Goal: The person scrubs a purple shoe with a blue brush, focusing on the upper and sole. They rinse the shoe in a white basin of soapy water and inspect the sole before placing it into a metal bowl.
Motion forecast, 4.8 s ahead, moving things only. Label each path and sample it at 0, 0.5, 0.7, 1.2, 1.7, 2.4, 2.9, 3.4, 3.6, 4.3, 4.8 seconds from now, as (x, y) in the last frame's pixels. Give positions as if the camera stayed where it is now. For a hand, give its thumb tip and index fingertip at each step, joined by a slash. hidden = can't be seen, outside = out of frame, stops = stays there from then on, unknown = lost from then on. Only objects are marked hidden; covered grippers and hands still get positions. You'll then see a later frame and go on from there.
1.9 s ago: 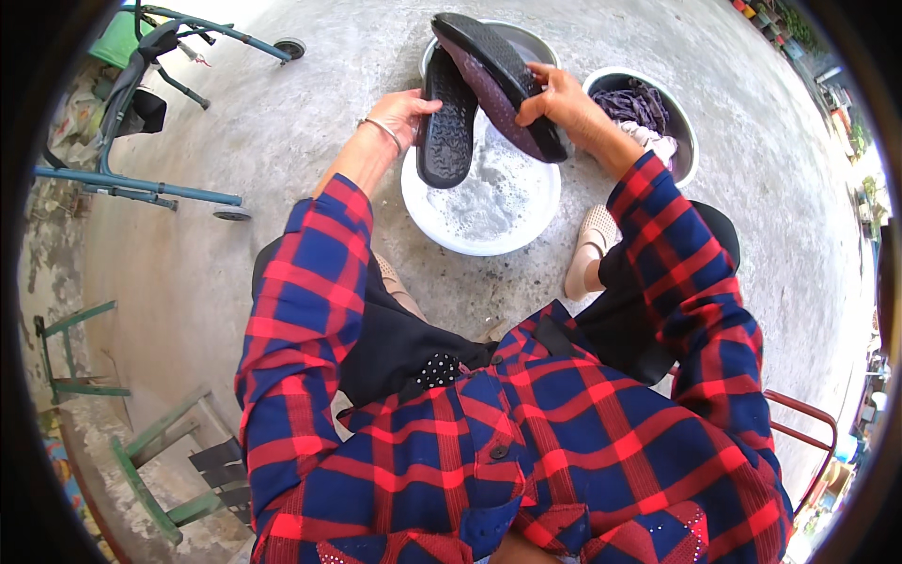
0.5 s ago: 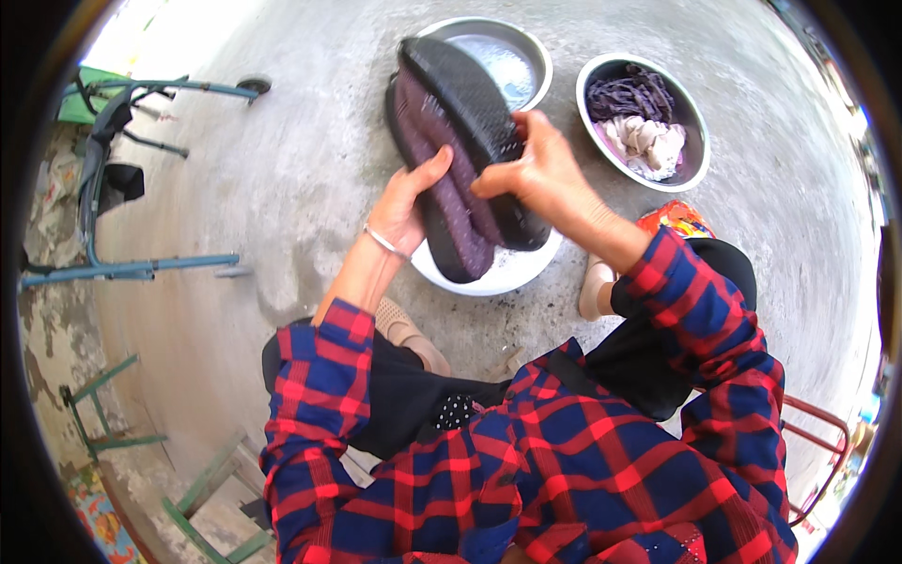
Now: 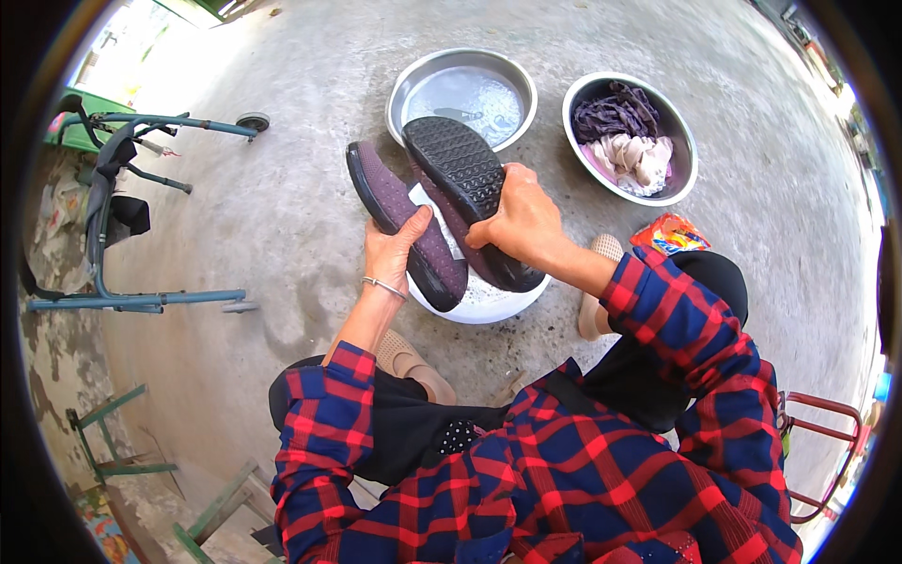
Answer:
purple shoe with black sole: (404, 226) (381, 213) (374, 213) (378, 207) (392, 205) (325, 166) (325, 160) (362, 172) (380, 185) (404, 198) (404, 199)
purple shoe with black sole: (469, 197) (476, 184) (476, 191) (468, 185) (451, 182) (396, 192) (395, 181) (423, 186) (439, 174) (466, 186) (466, 188)
left hand: (429, 211)/(412, 201) (375, 194)/(396, 183) (371, 198)/(392, 173) (385, 219)/(399, 179) (396, 176)/(397, 171) (377, 170)/(377, 164) (398, 176)/(386, 147) (405, 166)/(395, 142) (394, 159)/(378, 147) (428, 176)/(362, 175) (424, 175)/(369, 176)
right hand: (474, 235)/(507, 187) (483, 213)/(511, 172) (480, 216)/(506, 183) (472, 211)/(495, 174) (464, 208)/(491, 167) (458, 162)/(449, 161) (426, 196)/(406, 186) (442, 237)/(430, 209) (456, 203)/(457, 202) (471, 200)/(480, 199) (470, 202)/(480, 200)

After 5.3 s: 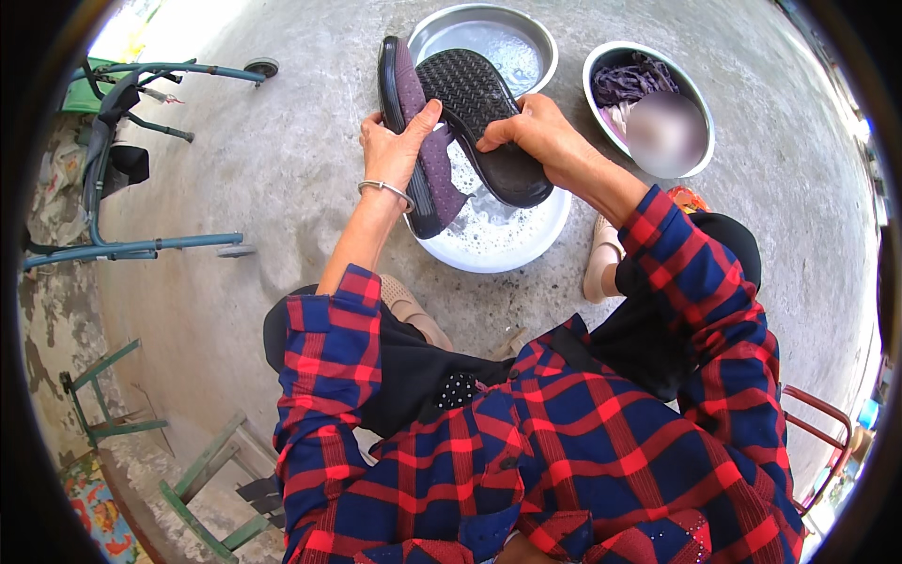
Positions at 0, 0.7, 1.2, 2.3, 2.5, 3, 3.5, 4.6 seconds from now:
purple shoe with black sole: (419, 138) (418, 141) (415, 134) (409, 177) (426, 185) (421, 198) (424, 197) (402, 158)
purple shoe with black sole: (481, 127) (471, 117) (463, 117) (536, 130) (510, 144) (501, 146) (500, 151) (451, 135)
left hand: (435, 109)/(391, 118) (428, 103)/(428, 110) (440, 110)/(434, 98) (385, 170)/(409, 144) (409, 170)/(420, 147) (422, 180)/(424, 167) (418, 192)/(418, 187) (426, 129)/(423, 112)
right hand: (485, 139)/(489, 140) (481, 146)/(491, 119) (487, 145)/(485, 119) (539, 151)/(546, 114) (528, 159)/(532, 125) (496, 223)/(488, 206) (496, 234)/(479, 219) (459, 149)/(471, 125)

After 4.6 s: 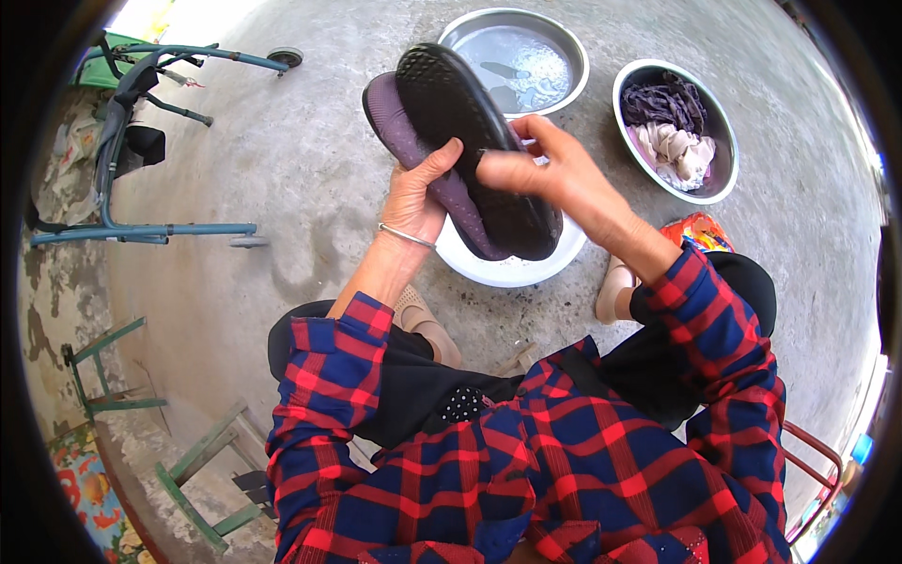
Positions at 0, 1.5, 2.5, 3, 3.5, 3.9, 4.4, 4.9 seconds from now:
purple shoe with black sole: (426, 166) (410, 161) (509, 140) (508, 117) (508, 98) (507, 86) stops
purple shoe with black sole: (479, 149) (459, 162) (531, 120) (536, 104) (540, 91) (542, 82) stops
white plastic basin: (507, 214) (507, 214) (507, 214) (507, 214) (506, 206) (514, 224) (532, 237) (524, 231)
left hand: (455, 144)/(452, 123) (469, 167)/(457, 132) (411, 150)/(403, 140) (424, 172)/(408, 162) (432, 219)/(419, 232) (439, 216)/(430, 223) (449, 217)/(439, 228) (432, 206)/(421, 223)
right hand: (490, 171)/(502, 144) (488, 194)/(517, 164) (526, 127)/(527, 132) (554, 100)/(549, 120) (593, 191)/(607, 189) (588, 204)/(597, 199) (597, 212)/(606, 204) (605, 211)/(616, 201)

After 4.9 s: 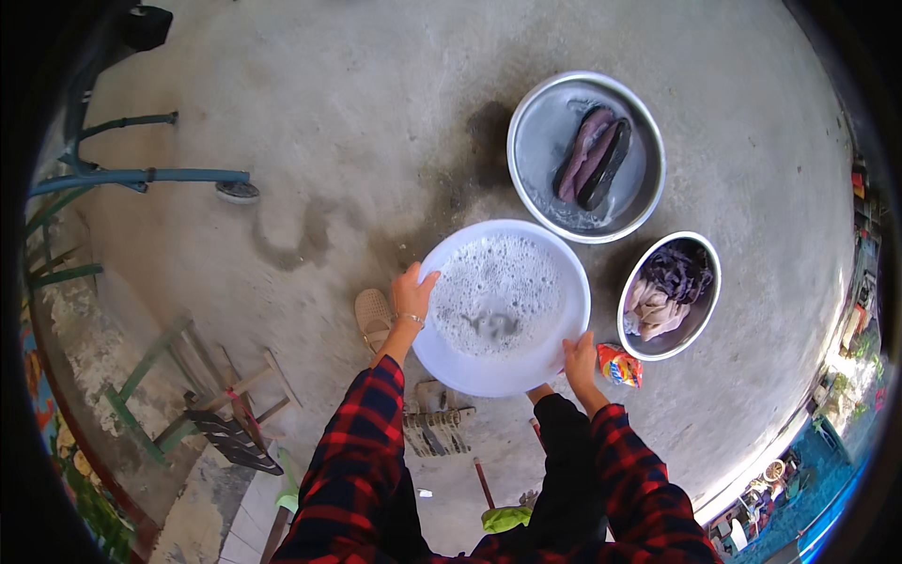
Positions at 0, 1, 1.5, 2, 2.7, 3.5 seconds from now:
white plastic basin: (499, 307) (434, 413) (271, 462) hidden hidden (278, 403)
left hand: (438, 273)/(421, 279) (224, 415)/(219, 390) (114, 436)/(111, 412) unknown
right hand: (566, 342)/(578, 340) (646, 470)/(682, 462) outside/(592, 551) unknown

